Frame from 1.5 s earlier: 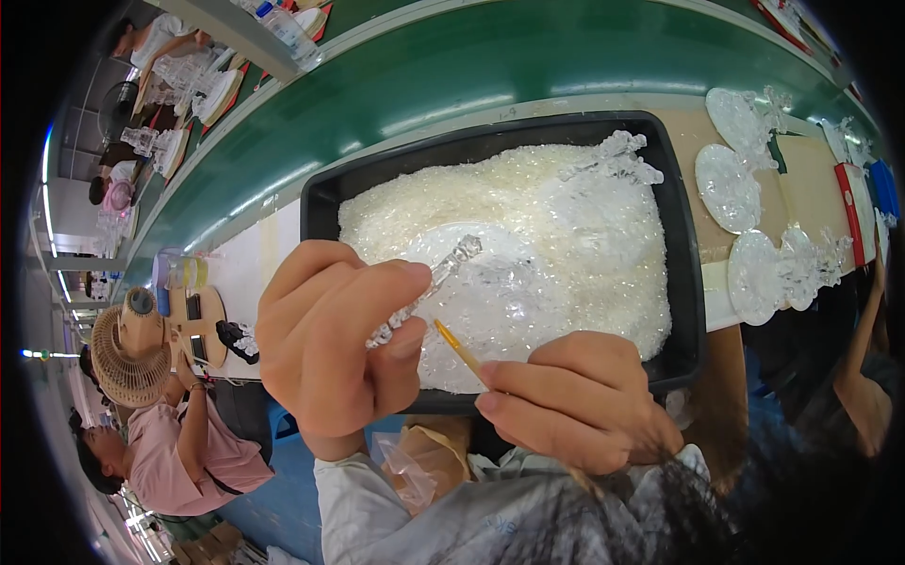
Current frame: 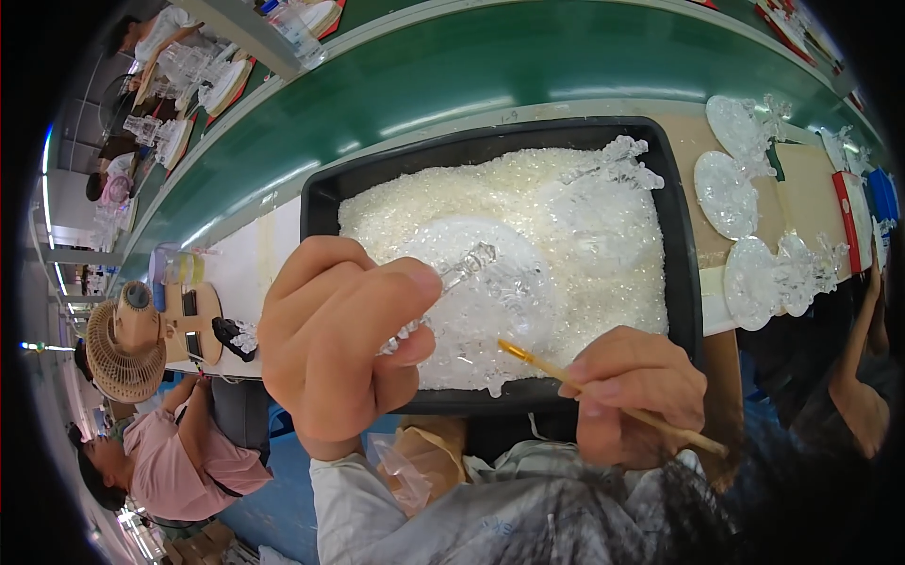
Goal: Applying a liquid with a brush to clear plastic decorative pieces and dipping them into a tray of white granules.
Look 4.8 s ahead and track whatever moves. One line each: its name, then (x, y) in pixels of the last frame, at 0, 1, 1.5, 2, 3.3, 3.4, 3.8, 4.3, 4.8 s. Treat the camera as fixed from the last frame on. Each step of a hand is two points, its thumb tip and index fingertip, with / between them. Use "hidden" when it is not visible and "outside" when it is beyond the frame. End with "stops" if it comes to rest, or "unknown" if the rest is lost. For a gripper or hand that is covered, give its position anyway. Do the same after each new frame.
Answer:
small wooden-handled brush: (594, 393) (579, 403) (560, 400) (584, 384) (580, 393) (580, 398) (608, 396) (608, 388) (603, 382)
clear plastic ornament on round base: (481, 294) (471, 290) (469, 289) (472, 289) (476, 287) (472, 287) (472, 284) (467, 288) (458, 292)
left hand: (420, 306)/(419, 270) (414, 351)/(409, 269) (411, 341)/(423, 284) (407, 340)/(417, 267) (431, 382)/(395, 271) (424, 376)/(389, 268) (375, 292)/(355, 238) (342, 299)/(339, 229) (322, 308)/(325, 235)
right hand: (576, 392)/(590, 387) (568, 409)/(583, 402) (543, 408)/(567, 392) (574, 391)/(585, 385) (567, 410)/(586, 404) (573, 414)/(586, 414) (593, 421)/(625, 407) (600, 416)/(620, 398) (597, 392)/(612, 399)

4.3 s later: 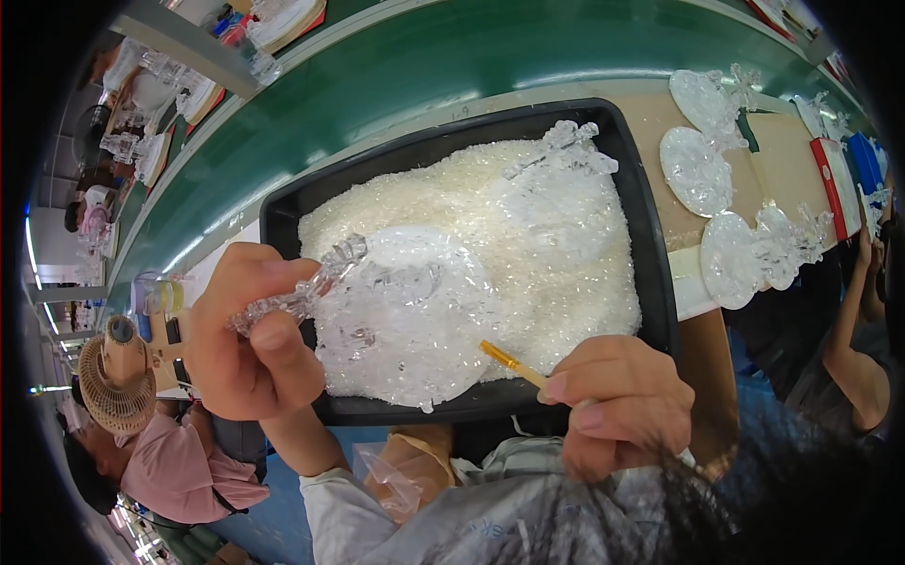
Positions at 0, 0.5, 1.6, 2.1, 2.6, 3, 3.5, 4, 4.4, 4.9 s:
small wooden-handled brush: (563, 394) (558, 387) (583, 408) (575, 403) (566, 403) (571, 408) (598, 395) (517, 397) (519, 398) (511, 405)
clear plastic ornament on round base: (399, 305) (394, 307) (387, 341) (392, 351) (341, 361) (289, 373) (242, 364) (238, 330) (247, 324) (273, 320)
left hand: (271, 331)/(275, 258) (258, 340)/(265, 264) (271, 357)/(225, 329) (259, 422)/(264, 341) (264, 450)/(293, 346) (292, 459)/(294, 339) (309, 380)/(305, 289) (336, 361)/(301, 299) (326, 359)/(290, 304) (357, 342)/(328, 294)
right hand: (558, 422)/(575, 405) (555, 397)/(567, 406) (564, 432)/(580, 415) (561, 425)/(583, 405) (551, 423)/(572, 401) (553, 412)/(573, 400) (614, 411)/(662, 385) (501, 403)/(502, 406) (504, 411)/(504, 417) (506, 413)/(488, 418)

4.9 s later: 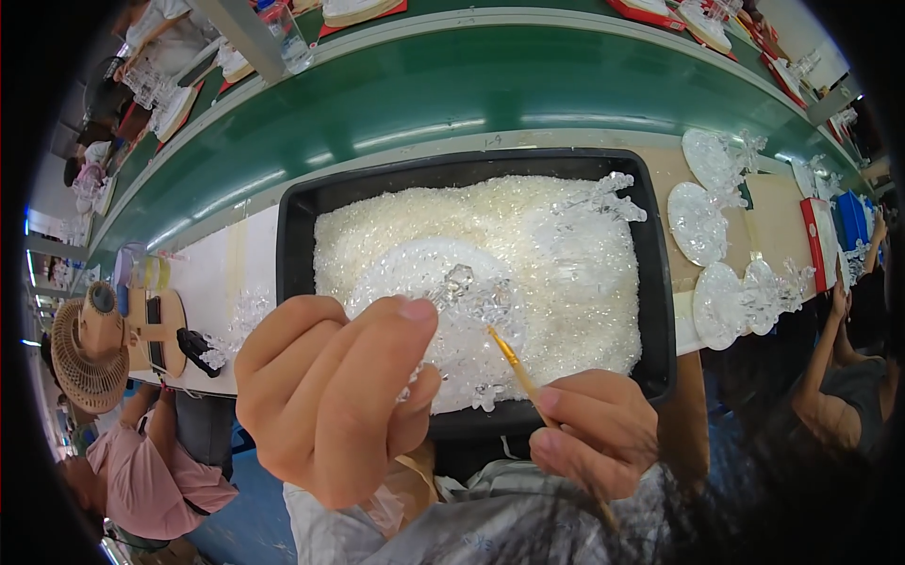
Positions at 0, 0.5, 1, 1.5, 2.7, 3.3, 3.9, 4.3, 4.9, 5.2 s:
small wooden-handled brush: (549, 418) (544, 405) (572, 416) (634, 430) hidden (680, 247) (574, 418) (550, 421) (551, 419) (520, 429)
clear plastic ornament on round base: (445, 308) (448, 307) (454, 319) (379, 54) (569, 80) stops
clear plastic ornament on round base: (581, 237) (581, 237) (581, 237) (581, 237) (494, 265) (444, 256) (457, 286) (452, 286) stops
left hand: (431, 347)/(417, 294) (419, 341)/(404, 296) (382, 323)/(371, 290) outside (456, 346)/(464, 322) (398, 280)/(387, 259) (392, 240)/(394, 203) (376, 244)/(383, 206) (376, 249)/(384, 217) (386, 245)/(390, 214)
right hand: (537, 427)/(534, 428) (533, 419)/(536, 414) (560, 443)/(588, 436) (630, 464)/(670, 452) (613, 212)/(565, 156) (698, 199)/(648, 144) (574, 465)/(596, 439) (548, 465)/(572, 440) (539, 460)/(562, 434) (522, 468)/(532, 454)

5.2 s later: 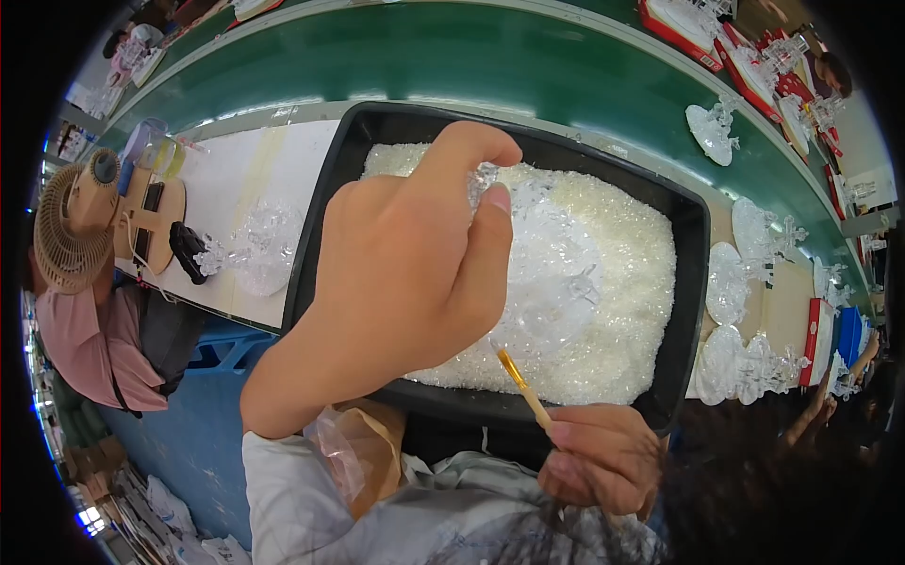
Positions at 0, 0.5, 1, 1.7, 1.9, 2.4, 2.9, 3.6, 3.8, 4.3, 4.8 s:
small wooden-handled brush: (550, 428) (629, 421) (599, 387) (607, 394) (610, 390) (616, 400) (611, 401) (617, 402) (624, 401) (631, 409) (626, 410)
clear plastic ornament on round base: (526, 266) (587, 249) (635, 278) (657, 273) (695, 271) (665, 278) (708, 284) (673, 291) (665, 292) (643, 292) (638, 294)
left hand: (491, 194)/(503, 164) (510, 211)/(535, 174) (512, 287)/(542, 253) (506, 277)/(533, 247) (526, 280)/(540, 239) (508, 281)/(535, 251) (524, 290)/(544, 251) (514, 297)/(533, 269) (515, 296)/(538, 266) stops
right hand: (539, 469)/(559, 457) (600, 486)/(631, 468) (559, 419)/(596, 405) (571, 438)/(609, 410) (571, 424)/(611, 402) (572, 442)/(620, 423) (579, 404)/(614, 398) (592, 405)/(616, 402) (607, 403)/(632, 401) (619, 409)/(642, 406) (616, 418)/(645, 419)

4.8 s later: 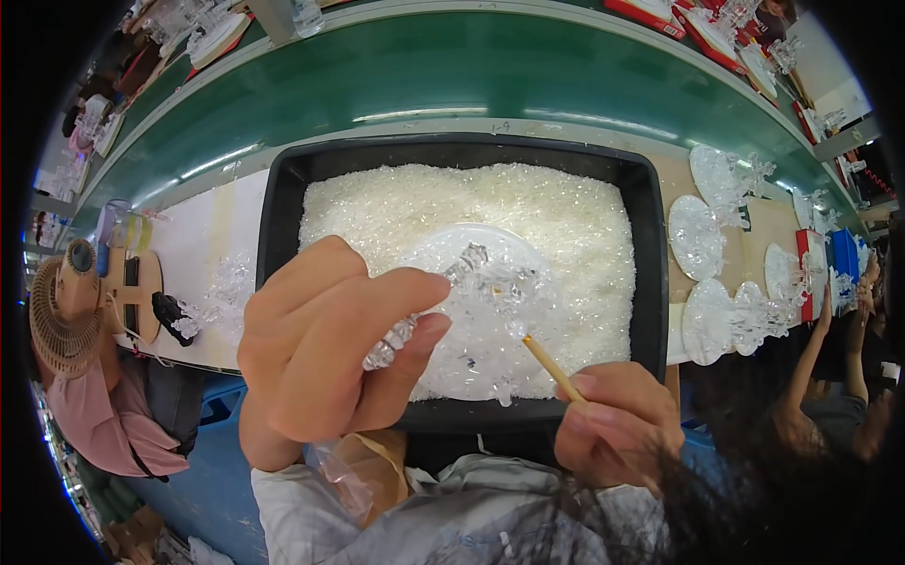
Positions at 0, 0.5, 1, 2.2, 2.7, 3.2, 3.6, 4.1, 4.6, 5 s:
small wooden-handled brush: (580, 401) (574, 404) (575, 412) (626, 400) (636, 401) (639, 402) (634, 407) (620, 414) stops
clear plastic ornament on round base: (478, 302) (477, 305) (472, 306) (483, 313) (470, 317) (443, 317) (433, 318) (432, 314) (440, 304) (440, 302)
left hand: (422, 309)/(420, 279) (413, 308)/(421, 284) (411, 312)/(409, 285) (420, 359)/(388, 328) (391, 366)/(351, 322) (325, 369)/(291, 292) (305, 360)/(285, 278) (304, 338)/(281, 267) (308, 313)/(302, 260) (327, 284)/(315, 249)
right hand: (575, 408)/(597, 409) (552, 408)/(569, 402) (558, 427)/(593, 431) (625, 415)/(665, 406) (637, 420)/(677, 407) (630, 427)/(670, 404) (623, 434)/(672, 409) (604, 433)/(651, 416) (617, 413)/(650, 397) (623, 420)/(652, 399)

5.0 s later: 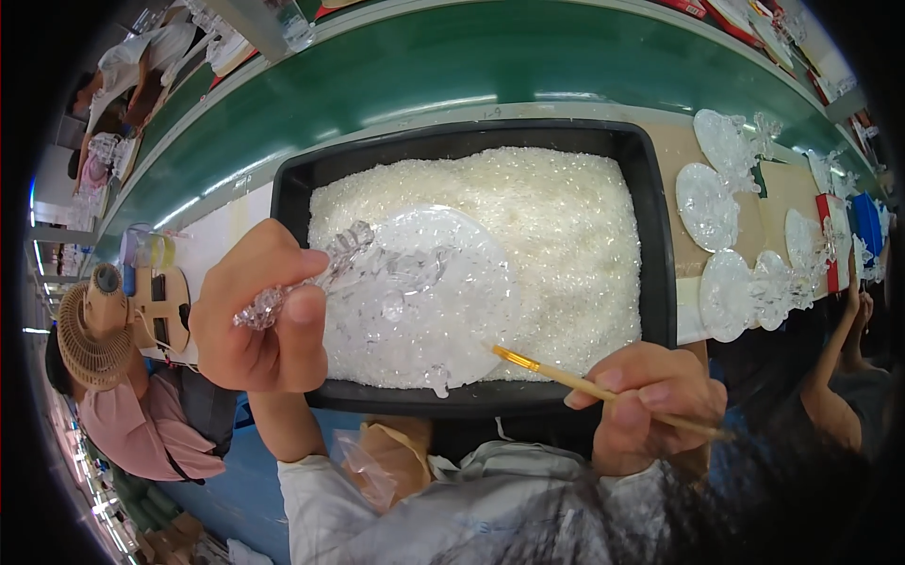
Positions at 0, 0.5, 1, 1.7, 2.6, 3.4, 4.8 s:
small wooden-handled brush: (604, 393) (590, 391) (565, 399) (555, 401) (544, 402) (535, 399) (523, 409)
clear plastic ornament on round base: (410, 290) (397, 293) (395, 294) (390, 295) (399, 293) (406, 292) (421, 314)
left hand: (306, 281)/(295, 253) (321, 280)/(312, 257) (341, 279)/(331, 259) (339, 293)/(322, 267) (345, 292)/(330, 275) (342, 298)/(331, 278) (355, 348)/(333, 322)
right hand: (612, 403)/(642, 380) (597, 401)/(636, 382) (576, 408)/(614, 396) (572, 450)/(571, 418) (544, 422)/(549, 405) (532, 418)/(546, 418) (519, 431)/(524, 427)

